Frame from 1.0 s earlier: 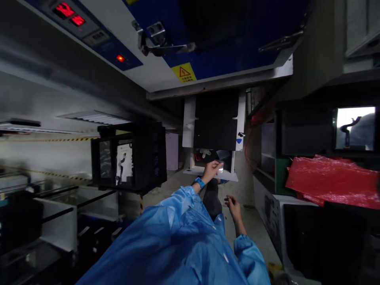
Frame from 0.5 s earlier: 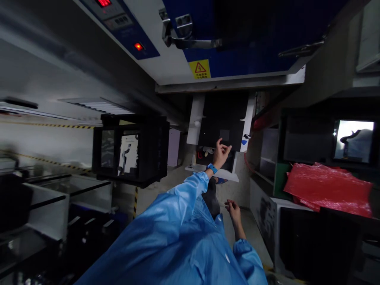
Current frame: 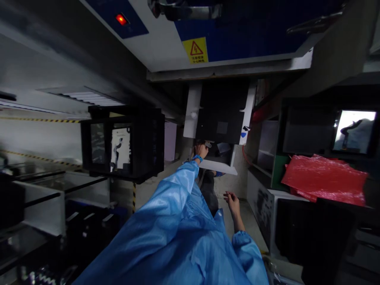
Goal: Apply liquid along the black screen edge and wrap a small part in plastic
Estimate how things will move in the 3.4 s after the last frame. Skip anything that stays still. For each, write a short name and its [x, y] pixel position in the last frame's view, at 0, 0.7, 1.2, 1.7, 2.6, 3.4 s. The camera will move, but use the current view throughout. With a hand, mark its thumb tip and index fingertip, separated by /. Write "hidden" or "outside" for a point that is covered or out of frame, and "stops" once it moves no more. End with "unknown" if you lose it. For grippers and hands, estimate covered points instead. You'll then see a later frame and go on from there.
white glove with yellow cuff: hidden hidden hidden hidden [213, 167] [222, 202]
right hand: [224, 190]/[224, 194] [223, 189]/[222, 191] [224, 189]/[223, 192] [227, 193]/[226, 198] [225, 179]/[220, 176] [216, 222]/[203, 212]

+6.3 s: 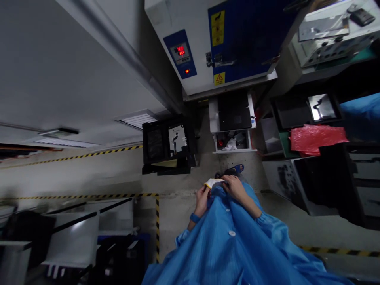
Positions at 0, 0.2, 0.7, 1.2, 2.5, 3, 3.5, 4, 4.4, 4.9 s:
white glove with yellow cuff: [214, 183] [217, 184] [222, 185] [232, 179] [230, 147] [230, 147] hidden hidden hidden hidden
white drawer with lock hole: [233, 144] [233, 144] [233, 144] [233, 144] [233, 144] [232, 148] [234, 136] stops
plain white drawer: hidden hidden hidden hidden hidden hidden [224, 142] [229, 140] [231, 148] [231, 152]
left hand: [210, 183]/[209, 185] [214, 187]/[212, 190] [217, 184]/[216, 185] [229, 170]/[227, 172] [228, 163]/[227, 167] [215, 157]/[211, 157] [212, 140]/[206, 138] [216, 138]/[212, 136] [215, 154]/[210, 152] [215, 159]/[211, 158]
right hand: [222, 183]/[218, 182] [223, 182]/[220, 183] [228, 182]/[223, 181] [239, 178]/[237, 179] [250, 168]/[249, 173] [246, 156]/[250, 157] [248, 139]/[254, 138] [242, 140]/[246, 135] [245, 152]/[247, 153] [246, 157]/[248, 157]

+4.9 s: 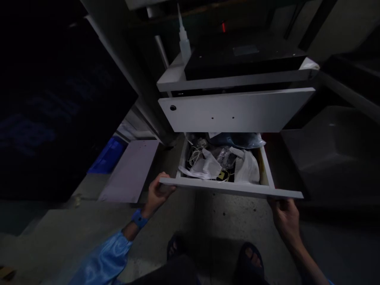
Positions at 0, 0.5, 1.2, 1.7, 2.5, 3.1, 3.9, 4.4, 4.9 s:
plain white drawer: [226, 173] [231, 174] [226, 176] [230, 169] [221, 141] [220, 137] stops
plain white drawer: [218, 156] [218, 156] [218, 156] [218, 156] [218, 156] [221, 155] [221, 176] [221, 183] [220, 181]
white wipe sheet: [205, 165] [208, 166] [175, 144] [203, 161] hidden hidden hidden hidden hidden
left hand: [174, 184]/[169, 182] [201, 175]/[209, 171] [171, 142]/[162, 140] [189, 179]/[189, 157] [191, 142]/[182, 138] [194, 154]/[187, 155] [182, 189]/[179, 187] [182, 196]/[179, 193] [185, 196]/[182, 192]
right hand: [267, 194]/[269, 194] [265, 194]/[270, 194] [266, 196]/[269, 197] [266, 203]/[280, 209] [247, 159]/[251, 154] [244, 159]/[255, 154] [255, 194]/[257, 195] [253, 200]/[258, 201] [254, 191]/[254, 189]

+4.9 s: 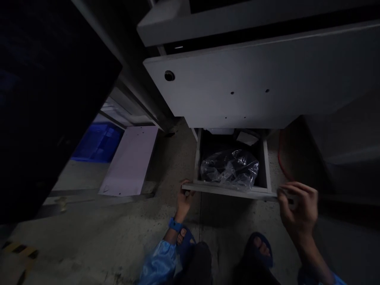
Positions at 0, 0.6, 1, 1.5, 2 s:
clear plastic bag: [230, 168] [236, 171] [242, 168] [240, 163] [242, 156]
left hand: [191, 188]/[188, 183] [193, 187]/[190, 183] [194, 188]/[190, 182] [195, 187]/[191, 181] [206, 199]/[201, 189]
right hand: [276, 190]/[276, 188] [249, 178]/[254, 174] [264, 169]/[288, 146] [232, 166]/[223, 167] [250, 136]/[250, 136]

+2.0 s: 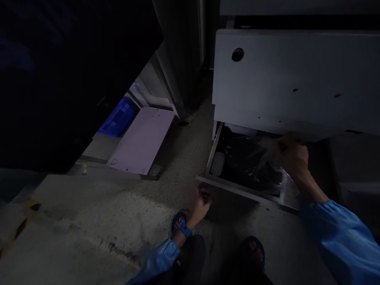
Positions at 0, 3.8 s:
plain white drawer: [249, 176] [239, 173]
clear plastic bag: [261, 162] [235, 165]
translucent plastic cup: [218, 164] [265, 151]
left hand: [211, 196]/[207, 185] [197, 173]/[197, 171]
right hand: [273, 144]/[272, 144] [258, 173]/[259, 164]

